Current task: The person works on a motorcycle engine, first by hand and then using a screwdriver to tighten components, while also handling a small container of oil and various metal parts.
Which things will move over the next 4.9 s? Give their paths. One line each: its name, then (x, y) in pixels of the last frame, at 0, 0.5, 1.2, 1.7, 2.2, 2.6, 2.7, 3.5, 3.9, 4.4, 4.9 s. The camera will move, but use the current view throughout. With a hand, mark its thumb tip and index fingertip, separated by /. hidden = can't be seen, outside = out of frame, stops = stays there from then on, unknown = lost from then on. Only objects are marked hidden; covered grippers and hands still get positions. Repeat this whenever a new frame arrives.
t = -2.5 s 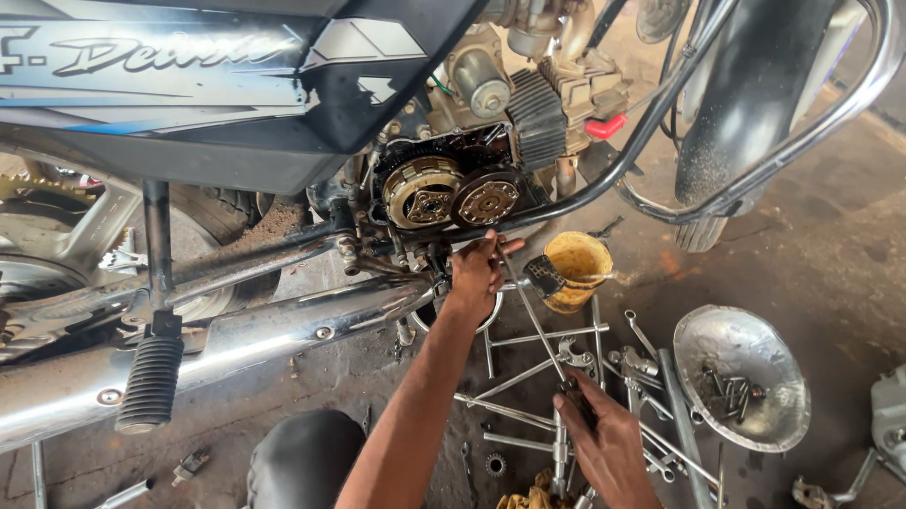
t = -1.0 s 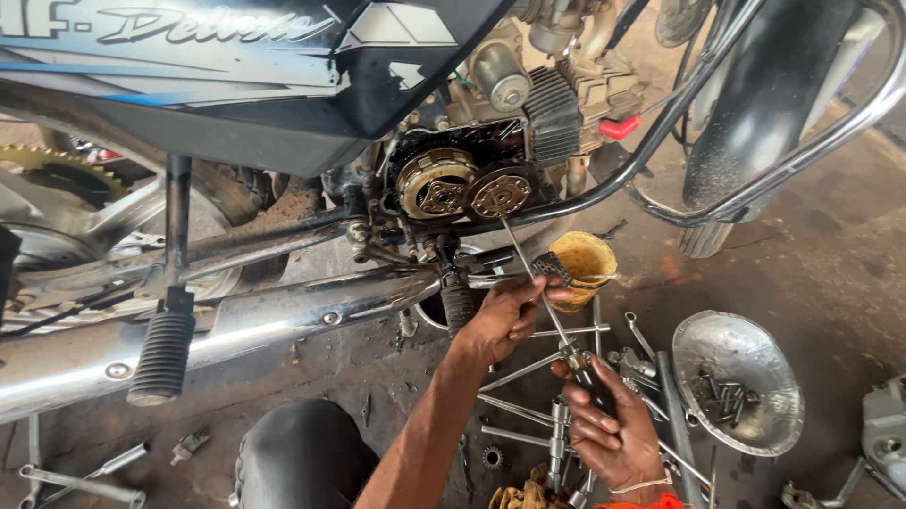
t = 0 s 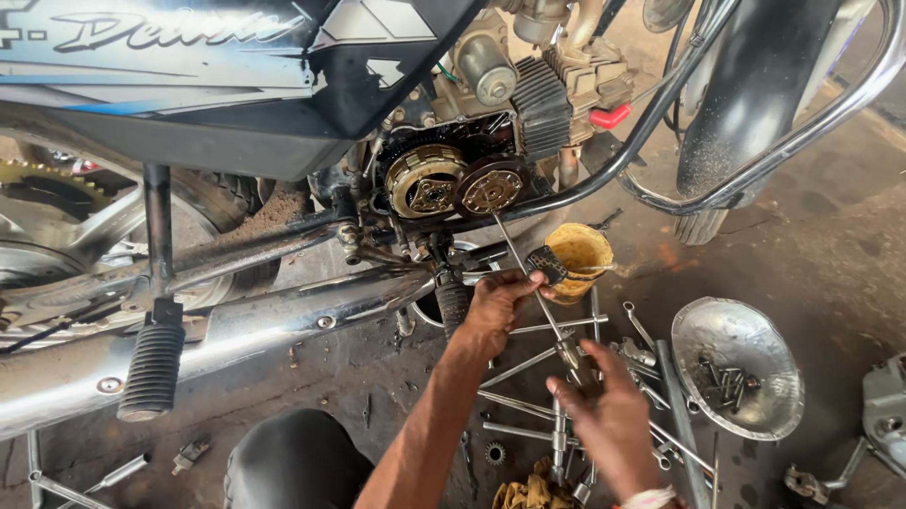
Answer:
long screwdriver with dark handle: (548, 314) (553, 310) (553, 302) (556, 308) (551, 300) (547, 298) (551, 298) (550, 306) (603, 318) (616, 347) (595, 356)
left hand: (538, 269)/(545, 278) (546, 266)/(544, 277) (547, 267)/(554, 272) (547, 268)/(551, 278) (543, 265)/(545, 280) (547, 261)/(549, 271) (545, 261)/(546, 268) (545, 262)/(550, 272) (534, 310)/(545, 294) (499, 272)/(511, 268) (490, 244)/(512, 242)
right hand: (568, 372)/(573, 352) (568, 368)/(570, 369) (563, 346)/(578, 341) (558, 355)/(573, 333) (582, 338)/(552, 344) (577, 344)/(557, 346) (591, 333)/(551, 339) (559, 355)/(562, 365) (607, 379)/(614, 395) (628, 422)/(631, 420) (623, 436)/(622, 419)

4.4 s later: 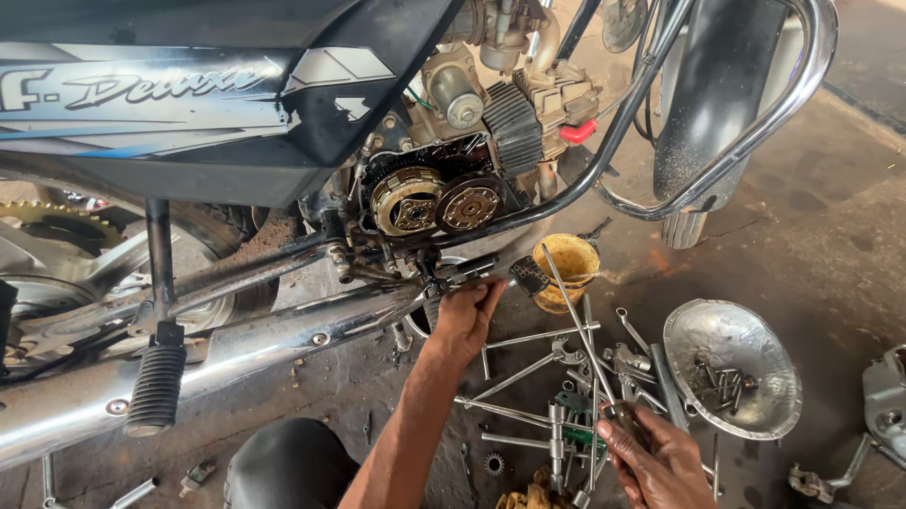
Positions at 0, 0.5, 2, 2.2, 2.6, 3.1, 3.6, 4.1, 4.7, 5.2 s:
long screwdriver with dark handle: (589, 346) (569, 356) (546, 296) (547, 299) (553, 296) (552, 294) (553, 294) (557, 298) (544, 293) (547, 296)
left hand: (480, 282)/(491, 278) (467, 255)/(488, 253) (486, 207)/(505, 209) (488, 207)/(507, 209) (522, 250)/(549, 251) (537, 258)/(543, 265) (527, 261)/(548, 265) (539, 266)/(549, 266) stops
right hand: (601, 417)/(607, 417) (596, 431)/(598, 416) (567, 348)/(574, 363) (564, 346)/(568, 362) (572, 336)/(586, 330) (595, 342)/(585, 346) (608, 332)/(565, 337) (605, 336)/(571, 345) (558, 370)/(580, 332) (585, 338)/(552, 343)

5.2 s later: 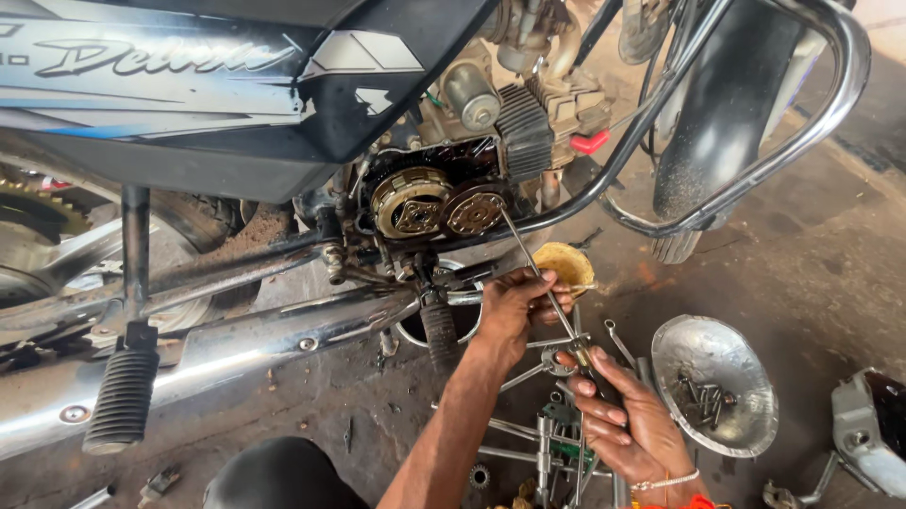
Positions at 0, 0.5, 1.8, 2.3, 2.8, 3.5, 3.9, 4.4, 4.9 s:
long screwdriver with dark handle: (558, 308) (552, 314) (562, 335) (578, 359) (544, 361) (533, 354) (518, 337) (502, 319) (507, 316)
left hand: (551, 273)/(554, 277) (545, 264)/(548, 270) (473, 378)/(471, 374) (473, 267)/(491, 264) (460, 256)/(473, 261) (467, 252)/(478, 257) (462, 235)/(474, 242) (446, 231)/(466, 229) (445, 227)/(457, 227)
right hand: (596, 354)/(560, 358) (569, 343)/(561, 356) (580, 389)/(582, 404) (605, 434)/(607, 404) (588, 437)/(591, 409) (571, 433)/(584, 406) (542, 401)/(537, 391) (516, 368)/(514, 369) (524, 368)/(521, 364)

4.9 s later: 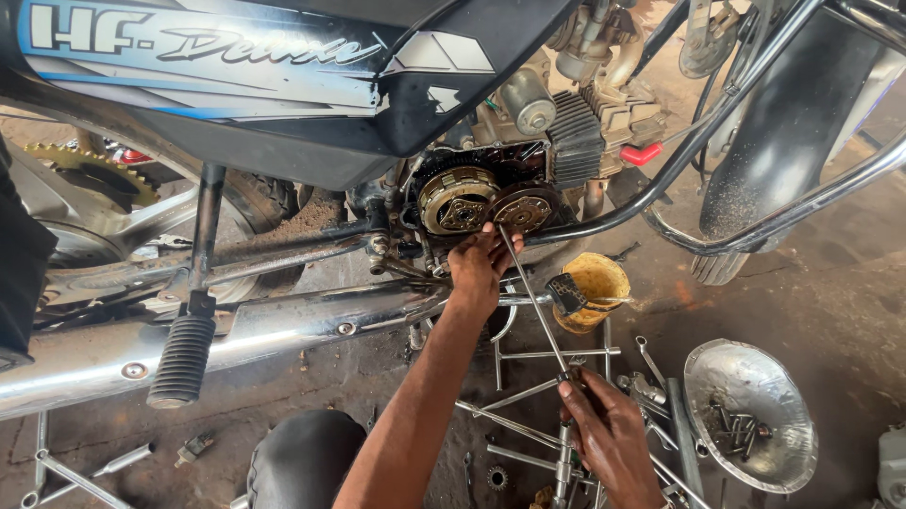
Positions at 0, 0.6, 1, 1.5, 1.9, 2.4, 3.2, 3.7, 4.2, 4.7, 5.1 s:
long screwdriver with dark handle: (546, 328) (547, 336) (551, 343) (540, 336) (546, 331) (543, 326) (551, 340) (548, 328) (554, 328) (547, 335) (542, 347)
left hand: (486, 228)/(499, 229) (488, 233)/(497, 233) (494, 228)/(502, 230) (489, 231)/(504, 231) (515, 280)/(543, 284) (535, 287)/(533, 293) (545, 302)/(550, 308) (548, 296)/(551, 304) (542, 295)/(550, 299) (542, 294)/(546, 299) (539, 289)/(541, 302)
right hand: (562, 386)/(557, 381) (571, 398)/(569, 387) (582, 397)/(565, 397) (556, 397)/(551, 400) (581, 377)/(547, 381) (556, 392)/(558, 388) (568, 417)/(595, 378) (560, 400)/(565, 400) (605, 376)/(563, 378) (579, 386)/(557, 389) (552, 384)/(532, 393)

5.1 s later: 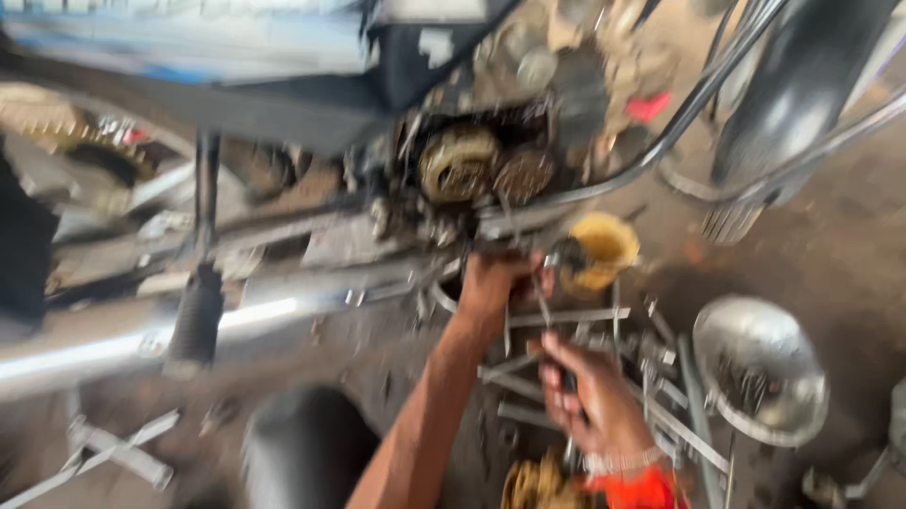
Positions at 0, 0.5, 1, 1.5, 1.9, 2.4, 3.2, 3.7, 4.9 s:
long screwdriver with dark handle: (542, 304) (541, 375) stops
left hand: (540, 247)/(542, 260) (478, 218)/(476, 225) (500, 228)/(488, 218) (477, 231)/(467, 224) stops
right hand: (552, 339)/(533, 350) (571, 408)/(575, 410) (548, 477)/(554, 465) (485, 284)/(487, 283) (459, 264)/(459, 261) (468, 253)/(463, 250) (486, 270)/(481, 264) stops

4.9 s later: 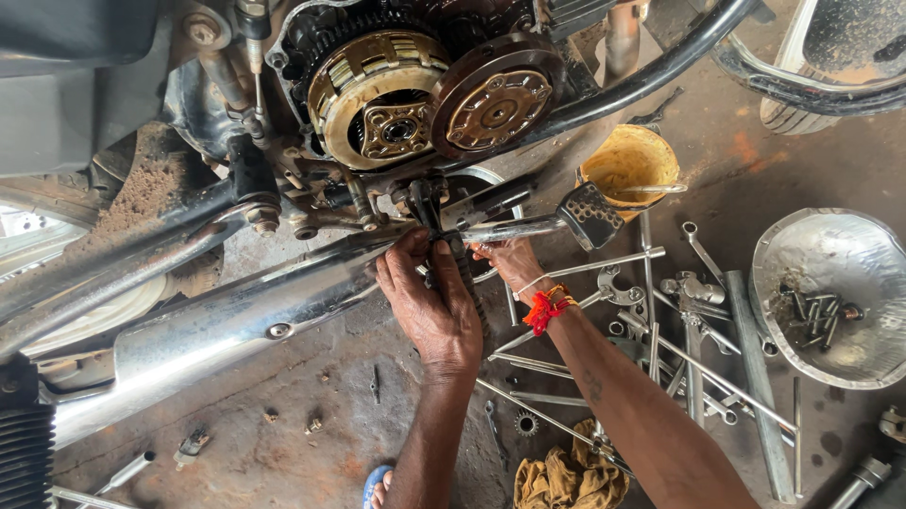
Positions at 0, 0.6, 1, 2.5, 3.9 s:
dirty yellow rag: (569, 476) (569, 476) (569, 476) (550, 462) (627, 383)
left hand: (439, 245)/(424, 233) (436, 249)/(424, 235) (435, 252)/(425, 236) (458, 222)/(431, 218) (571, 318)/(607, 304)
right hand: (472, 247)/(471, 238) (471, 253)/(473, 235) (475, 250)/(476, 234) (547, 463)/(537, 435) (633, 417)/(618, 348)

